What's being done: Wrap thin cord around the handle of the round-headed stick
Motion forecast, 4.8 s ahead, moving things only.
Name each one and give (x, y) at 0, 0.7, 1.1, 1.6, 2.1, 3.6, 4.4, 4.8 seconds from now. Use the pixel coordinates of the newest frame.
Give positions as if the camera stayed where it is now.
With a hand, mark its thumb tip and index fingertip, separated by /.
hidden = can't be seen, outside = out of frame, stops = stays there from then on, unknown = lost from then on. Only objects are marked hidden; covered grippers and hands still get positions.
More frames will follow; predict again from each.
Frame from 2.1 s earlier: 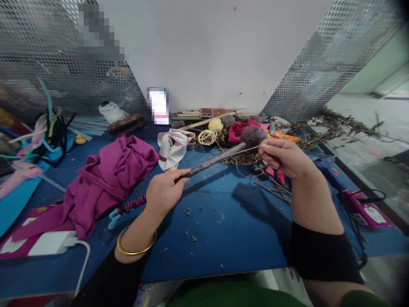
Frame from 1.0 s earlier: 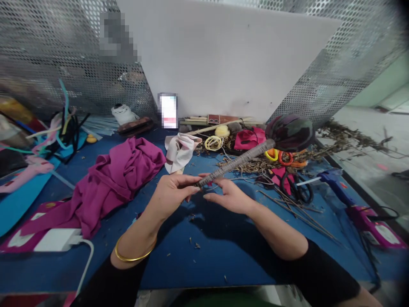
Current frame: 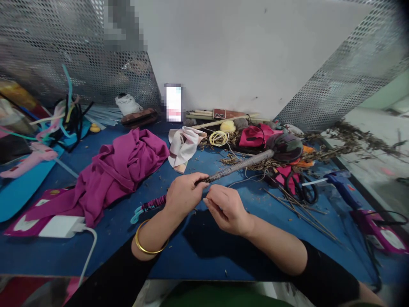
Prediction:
thin grey cord: (235, 182) (220, 185) (223, 185) (229, 192) (229, 193) (242, 169) (241, 182) (242, 182)
left hand: (204, 183)/(209, 177) (207, 189)/(213, 183) (206, 189)/(214, 182) (207, 190)/(209, 182) (208, 190)/(214, 185) (199, 187)/(203, 180) (207, 186)/(209, 180) (206, 184)/(210, 179)
right hand: (207, 202)/(216, 213) (223, 175)/(218, 183) (221, 173)/(215, 180) (219, 173)/(213, 177) (219, 173)/(212, 176) (258, 151)/(258, 143) (211, 201)/(215, 212) (209, 209)/(216, 220)

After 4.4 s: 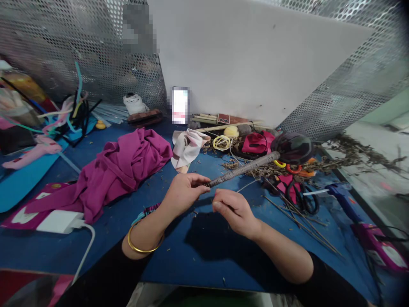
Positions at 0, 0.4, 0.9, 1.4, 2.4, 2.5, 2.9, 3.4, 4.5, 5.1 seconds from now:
round-headed wrapped stick: (214, 182) (215, 183) (217, 189) (217, 190) (217, 189) (212, 184) (200, 172) (207, 183) (214, 189) (216, 188)
thin grey cord: (244, 187) (246, 188) (220, 189) (221, 188) (226, 181) (233, 177) (261, 160) (241, 177) (239, 187) (240, 191)
left hand: (209, 189)/(211, 184) (208, 187)/(213, 182) (209, 193)/(216, 191) (209, 193)/(215, 190) (210, 192)/(215, 187) (204, 186)/(209, 181) (192, 176)/(195, 170) (200, 185)/(205, 181) (209, 196)/(214, 191) (208, 194)/(213, 191)
right hand: (213, 205)/(217, 216) (211, 212)/(217, 224) (228, 187)/(222, 193) (227, 180)/(219, 181) (233, 173)/(231, 182) (246, 174)/(247, 184) (301, 153)/(297, 159) (269, 155)/(269, 151) (217, 190)/(218, 202) (211, 207)/(215, 218)

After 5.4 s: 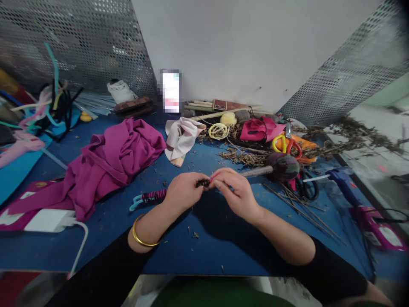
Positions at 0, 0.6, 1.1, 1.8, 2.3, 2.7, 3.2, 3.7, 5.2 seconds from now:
round-headed wrapped stick: (212, 181) (210, 182) (212, 182) (213, 180) (212, 181) (205, 175) (197, 169) (204, 175) (213, 181)
thin grey cord: (213, 182) (214, 180) (214, 179) (215, 178) (219, 174) (245, 160) (265, 150) (234, 177) (236, 183)
left hand: (204, 187)/(211, 182) (204, 187)/(212, 181) (204, 186)/(209, 182) (205, 186)/(211, 181) (206, 186)/(210, 180) (199, 179)/(204, 174) (191, 173)/(195, 167) (200, 180)/(203, 173) (207, 185)/(212, 181)
right hand: (216, 182)/(212, 191) (220, 176)/(215, 182) (217, 177)/(218, 186) (217, 176)/(218, 186) (229, 162)/(227, 172) (276, 150)/(275, 159) (314, 137)/(312, 144) (263, 146)/(260, 144) (212, 206)/(216, 216)

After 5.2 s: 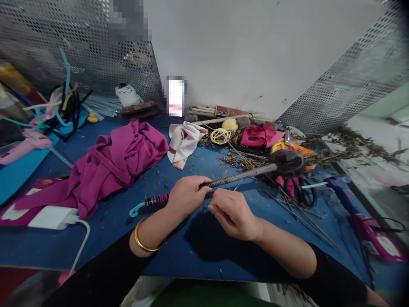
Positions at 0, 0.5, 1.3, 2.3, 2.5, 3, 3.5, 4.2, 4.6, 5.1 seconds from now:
round-headed wrapped stick: (214, 183) (215, 185) (213, 184) (213, 186) (209, 181) (196, 169) (205, 176) (208, 177) (212, 184) (213, 184)
thin grey cord: (237, 186) (228, 196) (216, 182) (227, 176) (236, 166) (268, 151) (230, 180) (240, 176) (235, 186) (237, 187)
left hand: (208, 188)/(213, 184) (208, 190)/(213, 188) (209, 191)/(213, 188) (208, 190)/(213, 185) (204, 185)/(208, 180) (191, 172)/(194, 167) (201, 180)/(203, 174) (204, 182)/(208, 178) (206, 188)/(212, 184) (206, 188)/(212, 184)
right hand: (213, 208)/(217, 217) (227, 181)/(228, 194) (220, 179)/(222, 188) (235, 161)/(237, 171) (258, 154)/(259, 160) (305, 145)/(302, 149) (266, 150)/(266, 141) (217, 198)/(213, 208) (209, 206)/(215, 216) (205, 209)/(210, 219)

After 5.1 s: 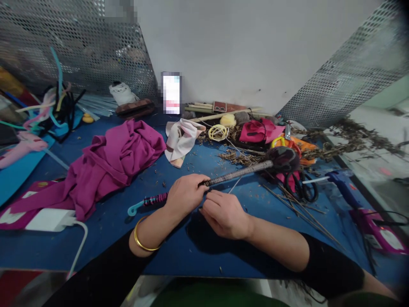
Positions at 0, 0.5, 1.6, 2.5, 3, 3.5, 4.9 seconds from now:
round-headed wrapped stick: (212, 182) (210, 183) (209, 181) (193, 168) (197, 174) (199, 170) (200, 176)
thin grey cord: (235, 185) (215, 181) (212, 178) (254, 149) (251, 152) (222, 174) (217, 172)
left hand: (204, 186)/(211, 182) (204, 188)/(209, 185) (205, 186)/(210, 181) (189, 171)/(192, 165) (192, 177)/(196, 173) (195, 176)/(198, 170) (195, 177)/(201, 173)
right hand: (203, 208)/(208, 218) (219, 176)/(214, 185) (218, 170)/(219, 181) (296, 139)/(294, 146) (309, 125)/(304, 133) (245, 159)/(247, 156) (198, 180)/(198, 196)

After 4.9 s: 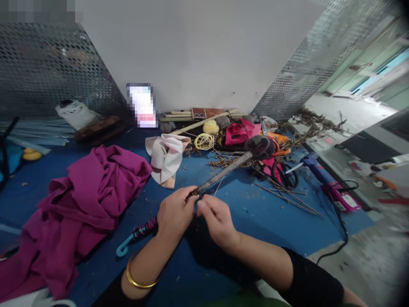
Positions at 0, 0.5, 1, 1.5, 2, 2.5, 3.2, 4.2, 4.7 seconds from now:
round-headed wrapped stick: (198, 192) (210, 190) (206, 193) (208, 194) (206, 196) (207, 196) (207, 195) (205, 199) (203, 200)
thin grey cord: (217, 187) (225, 177) (214, 181) (215, 177) (213, 179) (214, 177) (214, 176) (209, 170) (208, 171)
small grey yarn ball: (167, 127) (167, 127) (167, 127) (166, 125) (158, 121) (152, 126) (135, 139) hidden hidden
left hand: (194, 195)/(198, 189) (201, 198)/(205, 189) (173, 148)/(174, 146) (171, 124)/(166, 120) (161, 108)/(162, 111) unknown
right hand: (201, 202)/(204, 217) (211, 177)/(216, 195) (210, 177)/(215, 196) (208, 180)/(210, 195) (206, 182)/(211, 196) (207, 181)/(211, 196) (207, 180)/(211, 195) (204, 184)/(210, 199) (203, 185)/(208, 199)

